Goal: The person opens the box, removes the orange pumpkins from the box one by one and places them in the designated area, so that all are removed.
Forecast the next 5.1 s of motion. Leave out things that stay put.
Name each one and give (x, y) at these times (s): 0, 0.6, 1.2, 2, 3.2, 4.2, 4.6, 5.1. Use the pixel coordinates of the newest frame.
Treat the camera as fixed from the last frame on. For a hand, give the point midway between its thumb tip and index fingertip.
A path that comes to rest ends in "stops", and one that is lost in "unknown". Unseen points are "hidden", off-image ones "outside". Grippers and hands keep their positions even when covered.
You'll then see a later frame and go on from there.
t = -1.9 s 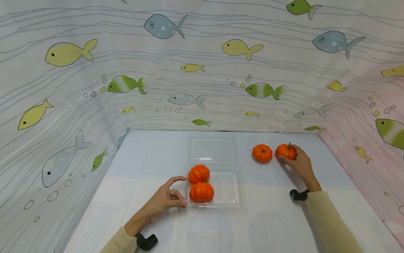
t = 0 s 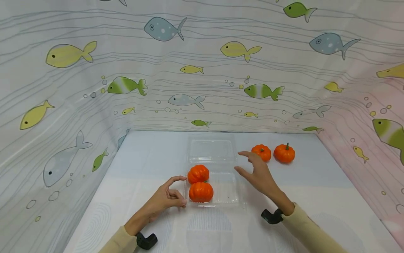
small orange pumpkin: (201, 193) (201, 193) (200, 192) (198, 192) (202, 186) (212, 178) (218, 176) (226, 172)
right hand: (234, 162) (213, 176) (199, 189) (195, 190) (197, 188) (208, 179) (213, 177) (221, 173)

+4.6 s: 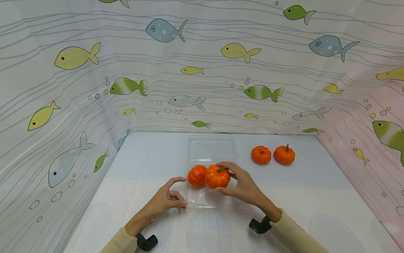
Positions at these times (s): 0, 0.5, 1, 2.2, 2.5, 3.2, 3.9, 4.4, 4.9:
small orange pumpkin: (218, 177) (226, 173) (236, 170) (258, 167) (262, 168) (266, 172) stops
right hand: (213, 178) (221, 174) (232, 172) (255, 169) (259, 170) (263, 172) (264, 172) (267, 165) (259, 160)

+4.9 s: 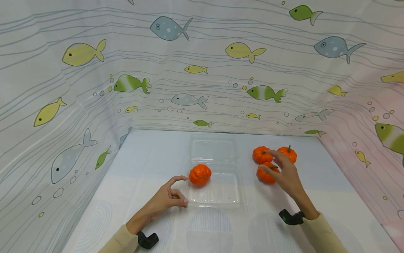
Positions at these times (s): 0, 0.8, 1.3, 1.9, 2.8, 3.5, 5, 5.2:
small orange pumpkin: (200, 175) (200, 175) (200, 175) (199, 176) (202, 182) (203, 179) (213, 170) (215, 170)
right hand: (261, 160) (231, 162) (215, 166) (197, 170) (198, 182) (198, 180) (208, 170) (211, 170)

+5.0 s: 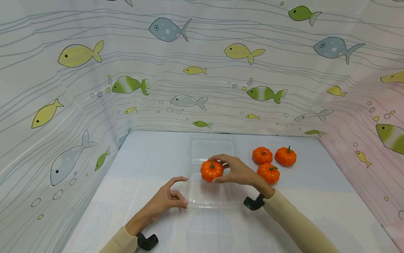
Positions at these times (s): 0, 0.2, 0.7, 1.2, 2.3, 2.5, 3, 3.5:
small orange pumpkin: (212, 171) (214, 171) (221, 169) (231, 167) (261, 165) (267, 166) (279, 168) (289, 169)
right hand: (208, 171) (210, 171) (217, 170) (226, 168) (259, 166) (265, 166) (278, 167) (289, 167)

